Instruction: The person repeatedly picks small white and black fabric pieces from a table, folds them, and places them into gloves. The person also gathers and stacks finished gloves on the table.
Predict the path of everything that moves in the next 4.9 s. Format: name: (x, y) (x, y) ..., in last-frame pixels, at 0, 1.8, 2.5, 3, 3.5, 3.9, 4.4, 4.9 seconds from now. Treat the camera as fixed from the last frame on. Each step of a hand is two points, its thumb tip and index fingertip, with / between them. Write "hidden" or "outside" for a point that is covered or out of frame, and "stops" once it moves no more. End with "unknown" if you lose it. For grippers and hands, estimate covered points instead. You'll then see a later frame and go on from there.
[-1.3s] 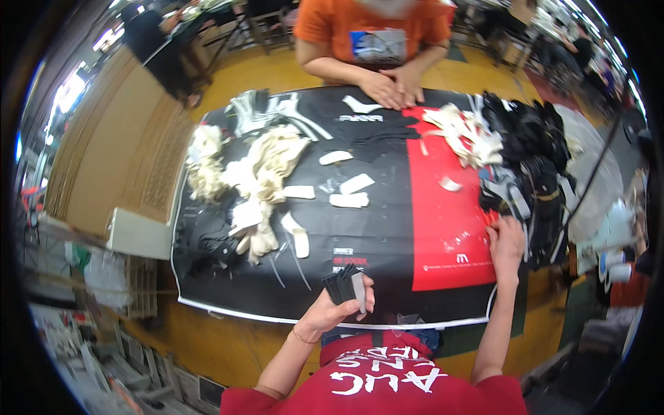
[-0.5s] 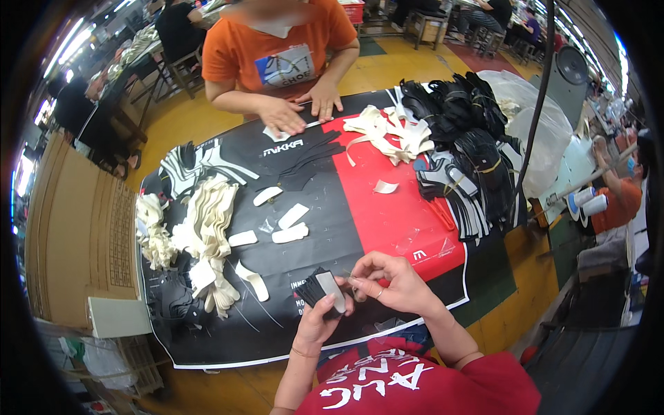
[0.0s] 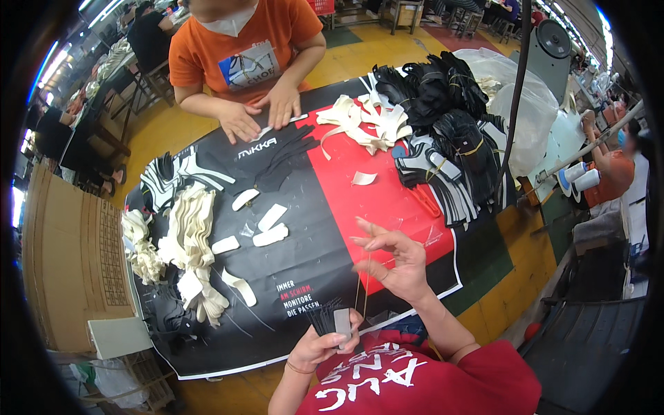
small bundle of black and grey fabric strips: (331, 321) (288, 312) (324, 299) (366, 311) (355, 301) (198, 288) (153, 298) (153, 298)
yellow rubber band: (361, 292) (324, 308) (341, 303) (357, 316) (349, 305) hidden hidden hidden
left hand: (339, 339)/(353, 319) (302, 312)/(291, 297) (353, 308)/(341, 288) (365, 324)/(357, 289) (367, 314)/(345, 280) (212, 298)/(193, 282) (156, 291)/(131, 282) (207, 341)/(160, 292)
right hand: (361, 263)/(369, 245) (340, 302)/(348, 298) (371, 274)/(360, 246) (375, 347)/(353, 287) (352, 308)/(347, 271) (357, 281)/(352, 261) (369, 273)/(368, 257) (307, 315)/(298, 299)

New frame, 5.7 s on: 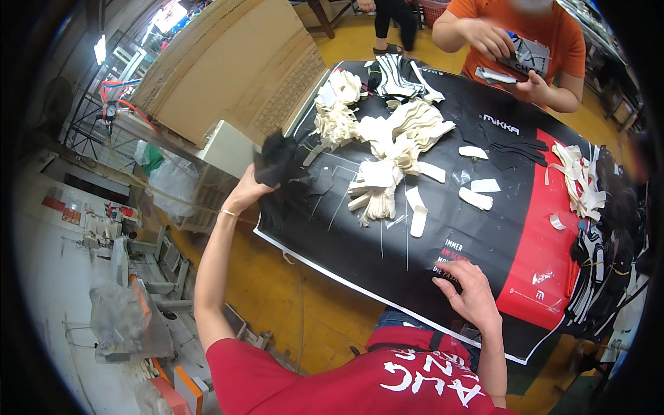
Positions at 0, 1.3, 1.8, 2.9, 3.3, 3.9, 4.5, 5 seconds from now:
large stack of black fabric pieces: (279, 168) (337, 263) (391, 266) (487, 267) (499, 272) (503, 269) (505, 259) (501, 260)
left hand: (279, 185)/(274, 165) (313, 315)/(358, 295) (372, 312)/(419, 281) (476, 299)/(482, 270) (492, 304)/(481, 244) (502, 292)/(492, 237) (504, 285)/(486, 227) (494, 283)/(477, 222)
right hand: (437, 283)/(440, 267) (390, 261)/(399, 243) (441, 262)/(439, 254) (499, 289)/(509, 273) (497, 286)/(494, 275) (501, 286)/(499, 273) (499, 287)/(502, 261) (509, 282)/(503, 261)

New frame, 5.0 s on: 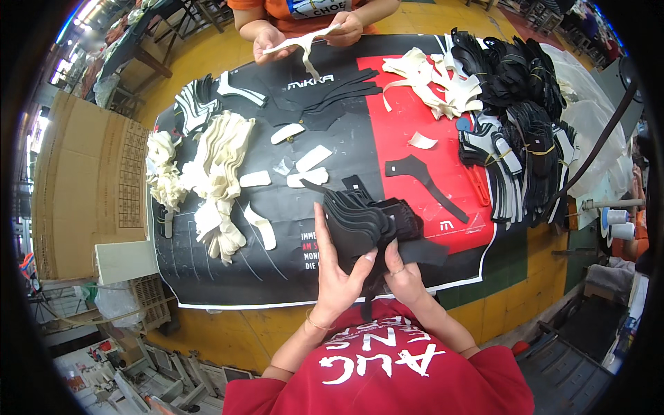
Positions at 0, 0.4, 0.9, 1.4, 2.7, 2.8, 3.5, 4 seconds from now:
large stack of black fabric pieces: (368, 223) (369, 224) (381, 225) (371, 220) (370, 227) (370, 227) (366, 224) (385, 221)
left hand: (371, 252)/(316, 205) (379, 251)/(313, 205) (399, 245)/(313, 215) (356, 241)/(313, 201) (360, 244)/(369, 235) (356, 239)/(369, 238) (360, 248)/(340, 216) (391, 235)/(340, 193)
right hand: (389, 242)/(374, 221) (384, 257)/(366, 244) (419, 225)/(382, 212) (392, 230)/(370, 222) (372, 252)/(371, 232) (373, 251)/(369, 236) (370, 249)/(372, 215) (393, 231)/(395, 237)

